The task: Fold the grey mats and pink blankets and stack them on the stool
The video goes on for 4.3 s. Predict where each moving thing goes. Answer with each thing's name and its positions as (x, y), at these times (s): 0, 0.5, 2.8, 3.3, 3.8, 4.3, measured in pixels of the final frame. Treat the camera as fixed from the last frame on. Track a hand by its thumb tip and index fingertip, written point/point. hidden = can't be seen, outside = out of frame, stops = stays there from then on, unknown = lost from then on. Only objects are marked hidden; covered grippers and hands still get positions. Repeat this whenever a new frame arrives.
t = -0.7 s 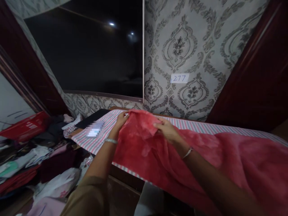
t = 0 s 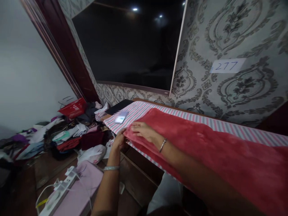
pink fleece blanket: (225, 161) (238, 169) outside (280, 140) (246, 123) (245, 149)
left hand: (131, 131)/(130, 129) (135, 134)/(130, 136) (116, 95)/(111, 92) unknown
right hand: (132, 128)/(133, 125) (173, 162)/(168, 154) outside unknown

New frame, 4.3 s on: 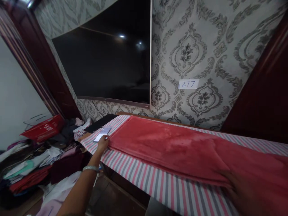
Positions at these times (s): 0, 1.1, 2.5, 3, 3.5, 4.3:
pink fleece blanket: (214, 156) (185, 148) (185, 135) (191, 121) (182, 150) (178, 152)
left hand: (109, 139)/(109, 137) (195, 174)/(205, 170) unknown
right hand: (227, 183)/(217, 173) (245, 201)/(235, 181) unknown

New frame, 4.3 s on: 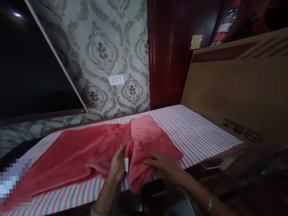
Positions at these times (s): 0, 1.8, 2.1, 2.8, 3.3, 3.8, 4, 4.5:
pink fleece blanket: (110, 150) (119, 149) (119, 149) (115, 146) (115, 149) (114, 150) (112, 151) (110, 152)
left hand: (125, 146)/(131, 144) (152, 137)/(152, 135) unknown
right hand: (156, 166)/(142, 162) (173, 166)/(169, 155) (173, 163)/(170, 153) (168, 165)/(165, 157) (170, 170)/(161, 159) (168, 166)/(161, 157) (165, 159)/(158, 152) (160, 154)/(154, 148)

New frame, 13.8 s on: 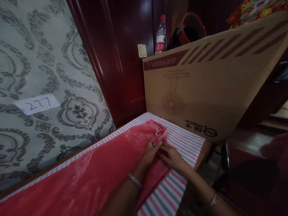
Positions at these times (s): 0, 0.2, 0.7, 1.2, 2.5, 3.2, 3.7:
pink fleece blanket: (97, 177) (99, 171) (102, 168) (105, 164) (110, 162) (88, 188) outside
left hand: (162, 141)/(161, 136) (162, 142)/(160, 137) (162, 146)/(162, 143) (168, 147)/(168, 144) (155, 141)/(153, 132) (153, 166)/(153, 153) outside/(141, 193)
right hand: (163, 153)/(157, 149) (171, 131)/(168, 129) (151, 125)/(147, 121) (148, 112)/(148, 113) (155, 124)/(153, 120) (155, 132)/(155, 126) (160, 150)/(161, 140)

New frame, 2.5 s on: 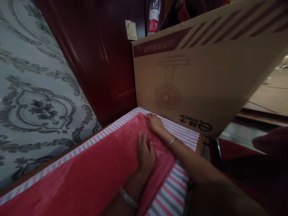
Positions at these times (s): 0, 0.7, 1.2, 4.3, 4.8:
pink fleece blanket: (92, 177) outside outside outside outside
left hand: (150, 143)/(147, 133) (149, 176)/(148, 158) outside/(136, 215) unknown
right hand: (149, 122)/(146, 117) (149, 132)/(148, 124) (156, 153)/(156, 141) (195, 136)/(184, 137) (189, 138)/(185, 134)

